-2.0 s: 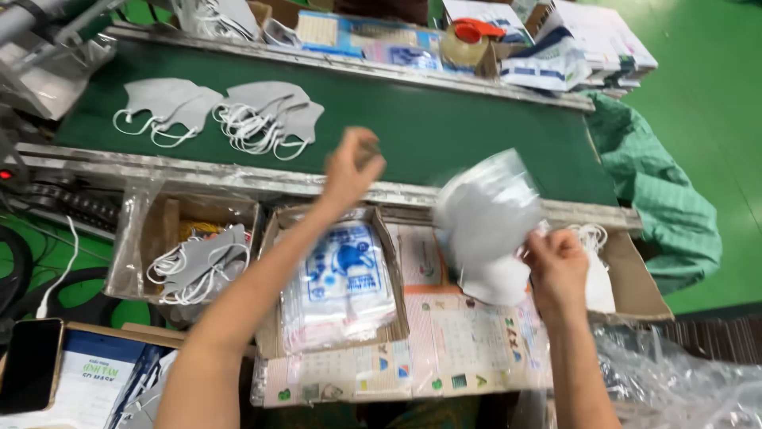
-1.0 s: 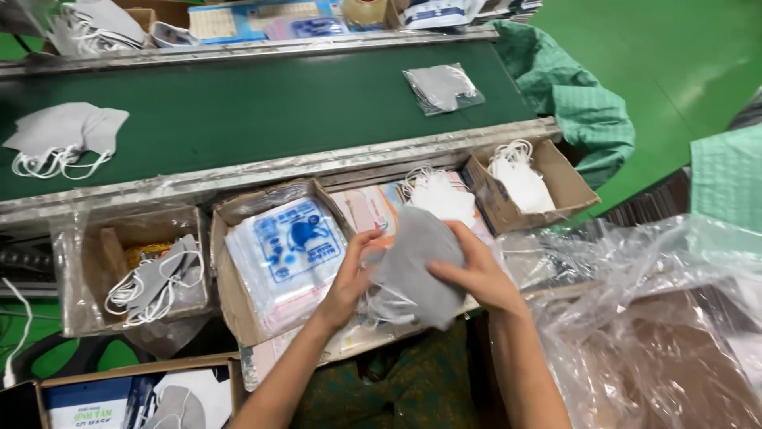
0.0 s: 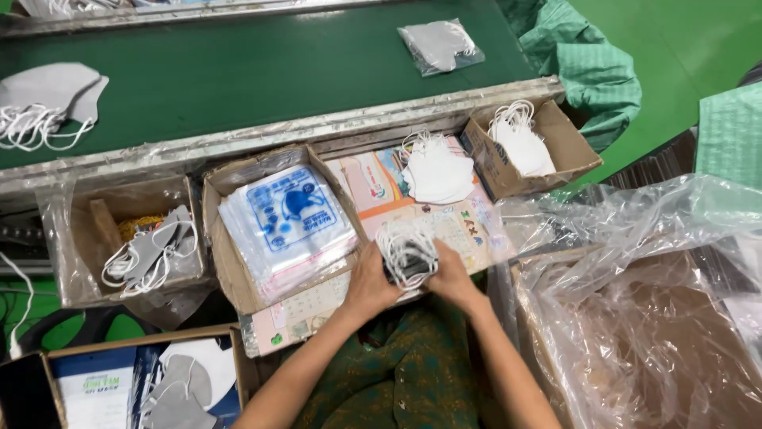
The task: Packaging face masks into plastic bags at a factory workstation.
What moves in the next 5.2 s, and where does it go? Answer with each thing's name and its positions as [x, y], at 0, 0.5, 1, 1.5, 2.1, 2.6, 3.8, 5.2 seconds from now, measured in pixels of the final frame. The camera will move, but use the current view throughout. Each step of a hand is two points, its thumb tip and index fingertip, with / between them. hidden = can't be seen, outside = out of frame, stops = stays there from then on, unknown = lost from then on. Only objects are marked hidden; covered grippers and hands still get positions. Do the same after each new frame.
stack of grey masks: [408, 255] [422, 303] [433, 252] [408, 253] [443, 281] [436, 301] [454, 329] [447, 321]
clear plastic bag with blue print: hidden hidden [302, 220] [337, 209] [446, 268] [435, 295] [453, 322] [447, 316]
left hand: [415, 281]/[393, 240] [405, 314]/[411, 301] [317, 237]/[316, 235] [358, 229]/[358, 224] [433, 298]/[441, 267] [436, 310]/[440, 286] [448, 311]/[459, 261] [414, 274]/[436, 259]
right hand: [416, 275]/[415, 244] [406, 292]/[414, 232] [424, 275]/[429, 261] [399, 270]/[405, 251] [456, 286]/[457, 268] [446, 315]/[447, 294] [468, 268]/[468, 254] [496, 301]/[481, 280]

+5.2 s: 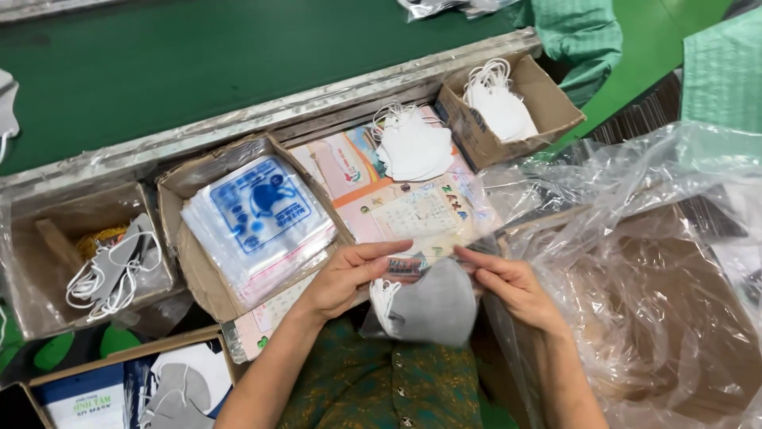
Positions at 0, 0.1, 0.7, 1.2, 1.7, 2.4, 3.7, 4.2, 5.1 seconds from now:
stack of grey masks: [426, 304] [427, 304] [369, 166] [456, 7] stops
clear plastic bag with blue print: [426, 298] [427, 299] [368, 163] [456, 7] stops
stack of grey masks: [7, 107] [7, 107] [7, 107] [7, 107] [7, 107] [62, 93] [480, 196] [387, 240] [421, 289]
left hand: [387, 260]/[409, 240] [377, 257]/[400, 248] [231, 159]/[228, 144] [183, 127]/[188, 131] [135, 115]/[155, 114] [55, 55]/[46, 49] [368, 255]/[368, 244] [391, 274]/[381, 243] [394, 306]/[422, 283]
right hand: [477, 274]/[461, 253] [485, 272]/[469, 251] [394, 163]/[412, 164] [348, 169]/[341, 161] [383, 183]/[378, 177] [398, 188]/[393, 183] [480, 207]/[488, 195] [431, 260]/[483, 196] [398, 279]/[387, 238]

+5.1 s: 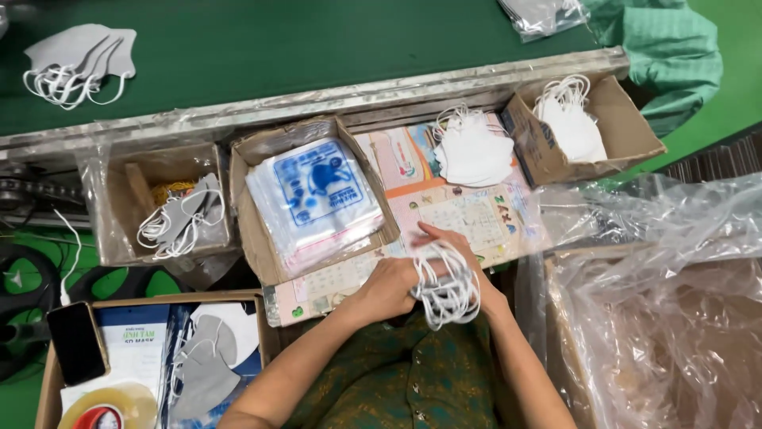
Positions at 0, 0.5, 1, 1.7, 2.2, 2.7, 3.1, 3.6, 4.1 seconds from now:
stack of grey masks: [444, 284] [440, 237] [421, 237] [463, 266] [461, 272] [469, 283] [473, 299] [486, 324] [482, 297]
clear plastic bag with blue print: hidden [312, 189] [347, 182] [486, 281] [485, 295] [494, 294] [503, 306] [520, 331] [497, 295]
left hand: [416, 291]/[447, 273] [332, 210]/[331, 205] [372, 203]/[371, 195] [445, 281]/[465, 244] [440, 275]/[452, 255] [447, 274]/[457, 245] [445, 268]/[454, 223] [462, 298]/[474, 243] [459, 280]/[455, 221]
right hand: [424, 266]/[418, 225] [424, 257]/[436, 230] [406, 255]/[422, 225] [483, 250]/[481, 247] [459, 275]/[457, 254] [465, 280]/[464, 260] [491, 261]/[490, 241] [483, 250]/[486, 236] [656, 330]/[656, 327]

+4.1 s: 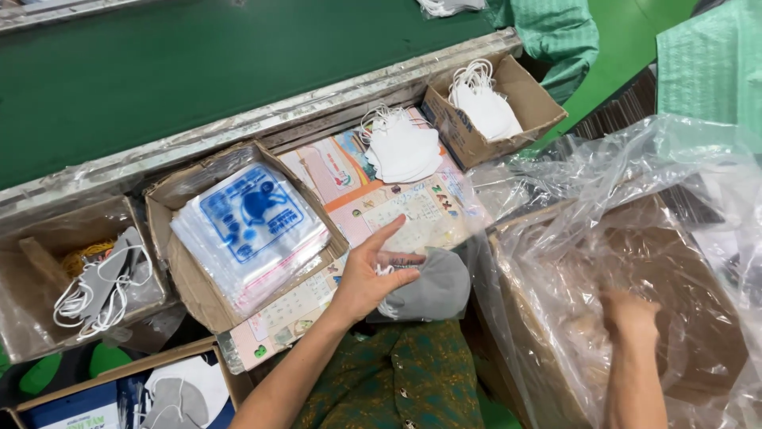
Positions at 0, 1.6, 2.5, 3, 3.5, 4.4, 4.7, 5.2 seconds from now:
stack of grey masks: [424, 286] [361, 135] outside stops
clear plastic bag with blue print: [424, 281] [360, 132] outside stops
stack of grey masks: outside outside outside outside [133, 69] [393, 220] [381, 248] [389, 280]
left hand: [416, 275]/[404, 218] [245, 173]/[225, 144] [94, 136]/[29, 101] [107, 122]/[19, 59] [134, 107]/[126, 98] [393, 269]/[375, 222] [385, 269]/[372, 239] [390, 283]/[388, 251]
right hand: [601, 285]/[601, 283] [406, 136]/[423, 134] unknown

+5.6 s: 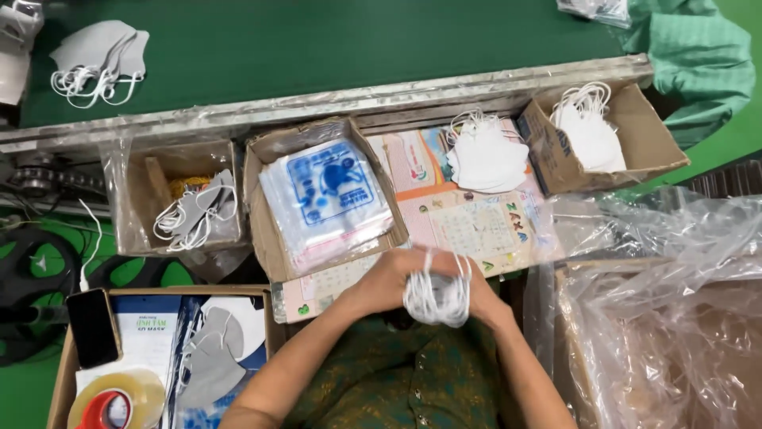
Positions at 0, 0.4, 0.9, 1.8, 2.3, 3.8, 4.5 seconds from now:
stack of grey masks: [437, 293] [471, 247] [438, 246] [486, 300] [475, 317] [534, 355] [528, 359]
clear plastic bag with blue print: hidden [333, 193] [359, 191] [505, 320] [496, 340] [570, 365] [553, 360]
left hand: [437, 290]/[449, 269] [352, 211]/[351, 207] [383, 207]/[383, 203] [457, 292]/[473, 251] [457, 292]/[465, 274] [482, 321]/[501, 262] [475, 326]/[498, 280]
right hand: [431, 282]/[431, 252] [450, 267]/[462, 244] [422, 267]/[436, 239] [488, 273]/[487, 258] [471, 288]/[473, 276] [507, 278]/[514, 265] [514, 304]/[522, 289]

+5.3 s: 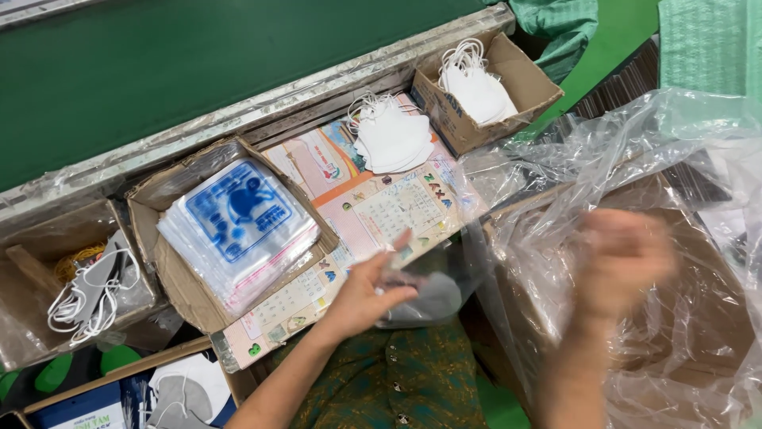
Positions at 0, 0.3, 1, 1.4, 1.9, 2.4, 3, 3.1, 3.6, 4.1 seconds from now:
stack of grey masks: [423, 298] [416, 284] [424, 307] [412, 292] [319, 41] outside stops
clear plastic bag with blue print: [423, 290] [416, 279] [423, 301] [411, 290] [318, 38] outside stops
stack of grey masks: hidden hidden hidden outside outside outside outside outside [81, 284] [322, 273]
left hand: [413, 294]/[408, 232] [410, 273]/[397, 214] [378, 268]/[401, 251] [352, 235]/[346, 245] [172, 192]/[195, 178] [143, 163]/[167, 158] [60, 115]/[25, 95] [72, 108]/[63, 100] [287, 239]/[286, 185] [390, 276]/[373, 227]
right hand: [597, 234]/[588, 231] [623, 261]/[633, 248] [482, 273]/[464, 253] [471, 243]/[472, 252] [353, 92]/[359, 71] [339, 184]/[333, 175] [358, 185]/[352, 178] [357, 182]/[352, 173] [393, 219]/[385, 174] [415, 228]/[426, 203]

